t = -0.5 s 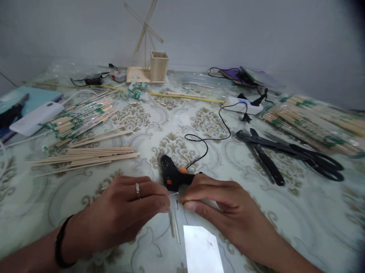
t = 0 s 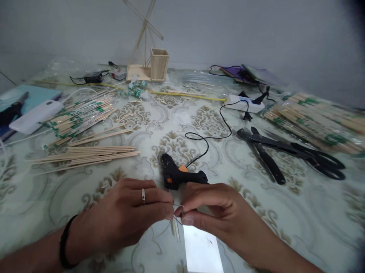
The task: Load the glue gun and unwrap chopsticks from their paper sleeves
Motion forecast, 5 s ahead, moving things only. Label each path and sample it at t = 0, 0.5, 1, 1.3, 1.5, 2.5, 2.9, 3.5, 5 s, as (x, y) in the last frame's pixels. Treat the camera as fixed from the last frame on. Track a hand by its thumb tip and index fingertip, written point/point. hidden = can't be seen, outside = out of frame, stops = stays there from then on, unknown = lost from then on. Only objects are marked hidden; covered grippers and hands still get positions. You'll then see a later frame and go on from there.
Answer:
black hot glue gun with orange trigger: (179, 175) (179, 175) (179, 175) (179, 175) (179, 175) (179, 175) (179, 175) (179, 175) (170, 195)
small thin metal wire: (177, 207) (165, 191) (154, 178) (156, 179) (157, 179) (155, 173) (153, 168) (150, 172) hidden
left hand: (159, 206)/(175, 218) (150, 195)/(158, 206) (146, 176)/(146, 184) (147, 177)/(148, 184) (148, 176)/(149, 184) (145, 171)/(147, 177) (146, 167)/(147, 171) (146, 168)/(147, 174) (148, 177)/(149, 185)
right hand: (177, 216)/(178, 223) (191, 192)/(199, 209) (194, 190)/(192, 200) (189, 202)/(201, 208) (187, 208)/(206, 212) (201, 161)/(204, 165) (203, 155)/(205, 173) (193, 167)/(190, 165) (186, 201)/(182, 193)

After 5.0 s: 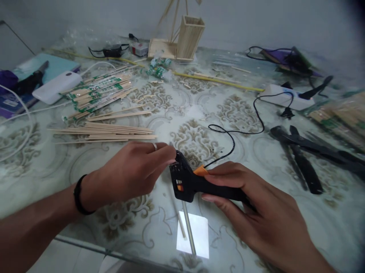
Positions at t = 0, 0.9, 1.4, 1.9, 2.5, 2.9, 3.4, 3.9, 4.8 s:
left hand: (169, 160)/(168, 169) (162, 161)/(165, 174) (163, 158)/(165, 170) (159, 155)/(163, 164) (160, 154)/(163, 164) (161, 156)/(164, 165) (164, 157)/(163, 168) (162, 162)/(162, 178) (162, 158)/(164, 170)
right hand: (207, 192)/(206, 183) (202, 192)/(201, 183) (201, 192)/(201, 183) (202, 193)/(203, 183) (201, 192)/(202, 182) (200, 189)/(202, 181) stops

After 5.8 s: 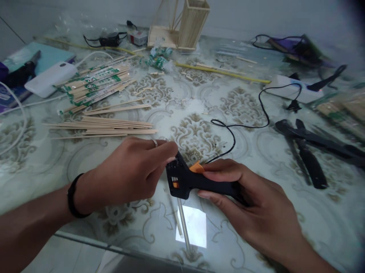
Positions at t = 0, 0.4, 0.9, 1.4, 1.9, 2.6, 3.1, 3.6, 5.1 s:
left hand: (165, 153)/(165, 164) (164, 150)/(162, 162) (164, 152)/(164, 165) (165, 152)/(164, 163) (160, 150)/(163, 160) (162, 149)/(164, 158) (165, 158)/(164, 170) (161, 147)/(162, 157) (163, 153)/(164, 164)

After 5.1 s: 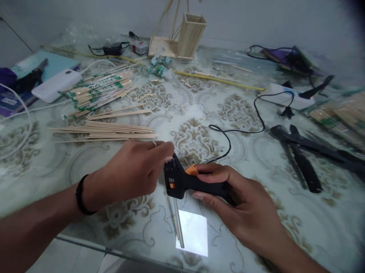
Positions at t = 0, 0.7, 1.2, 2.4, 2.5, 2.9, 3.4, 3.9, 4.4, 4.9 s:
black hot glue gun with orange trigger: (184, 181) (183, 186) (186, 182) (186, 179) (186, 181) (194, 172) (203, 165) (198, 170) (187, 185) (185, 185)
left hand: (164, 157)/(164, 168) (166, 160)/(164, 172) (164, 154)/(163, 162) (166, 155)/(164, 165) (166, 156)/(165, 167) (163, 149)/(164, 157) (162, 150)/(174, 154) (179, 155)/(177, 163) (191, 174)/(178, 180) (189, 164)/(169, 183)
right hand: (194, 190)/(199, 182) (192, 192)/(196, 185) (197, 191)/(203, 183) (197, 188)/(202, 180) (197, 189)/(202, 180) (204, 181)/(213, 176) (212, 173)/(224, 166) (207, 177)/(220, 165) (190, 197)/(184, 192) (192, 198)/(180, 186)

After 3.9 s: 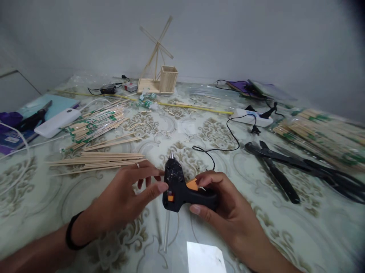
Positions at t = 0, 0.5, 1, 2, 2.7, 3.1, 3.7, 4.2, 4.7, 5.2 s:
black hot glue gun with orange trigger: (182, 193) (174, 209) (172, 209) (178, 202) (181, 195) (180, 194) (181, 195) (172, 206) (171, 207) (170, 204)
left hand: (164, 181)/(164, 188) (174, 198)/(165, 205) (172, 189)/(158, 209) (141, 154)/(151, 174) (153, 177)/(139, 188) (149, 171)/(161, 173) (151, 171)/(151, 183) (172, 198)/(169, 194) (171, 188)/(158, 201) (168, 175)/(160, 201)
right hand: (191, 200)/(200, 188) (178, 222)/(173, 217) (178, 223)/(169, 211) (180, 215)/(171, 208) (183, 208)/(175, 202) (182, 206)/(174, 199) (183, 208)/(175, 200) (176, 218)/(170, 216) (176, 219)/(168, 218) (176, 218)/(177, 227)

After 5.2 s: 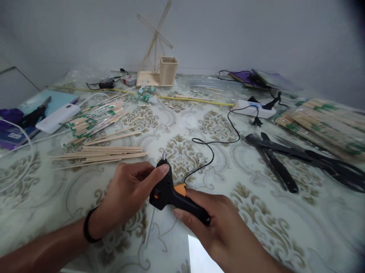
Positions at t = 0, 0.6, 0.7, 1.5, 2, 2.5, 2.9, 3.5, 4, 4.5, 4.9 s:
black hot glue gun with orange trigger: (168, 193) (171, 191) (179, 186) (186, 181) stops
left hand: (167, 166)/(159, 191) (152, 159)/(153, 176) (139, 146)/(142, 154) (128, 135)/(116, 166) (148, 159)/(150, 158) (147, 155)/(153, 160) (149, 156)/(156, 155) (148, 154)/(148, 166) (143, 141)/(153, 162) (154, 160)/(154, 171) (139, 145)/(130, 160)
right hand: (174, 206)/(175, 214) (177, 203)/(169, 201) (183, 198)/(174, 195) (189, 193)/(179, 187) (189, 193)/(179, 186) (186, 192)/(177, 186) (187, 191)/(178, 184) (187, 191)/(177, 184) (187, 188)/(181, 192) (187, 188)/(180, 190) (187, 191)/(182, 194)

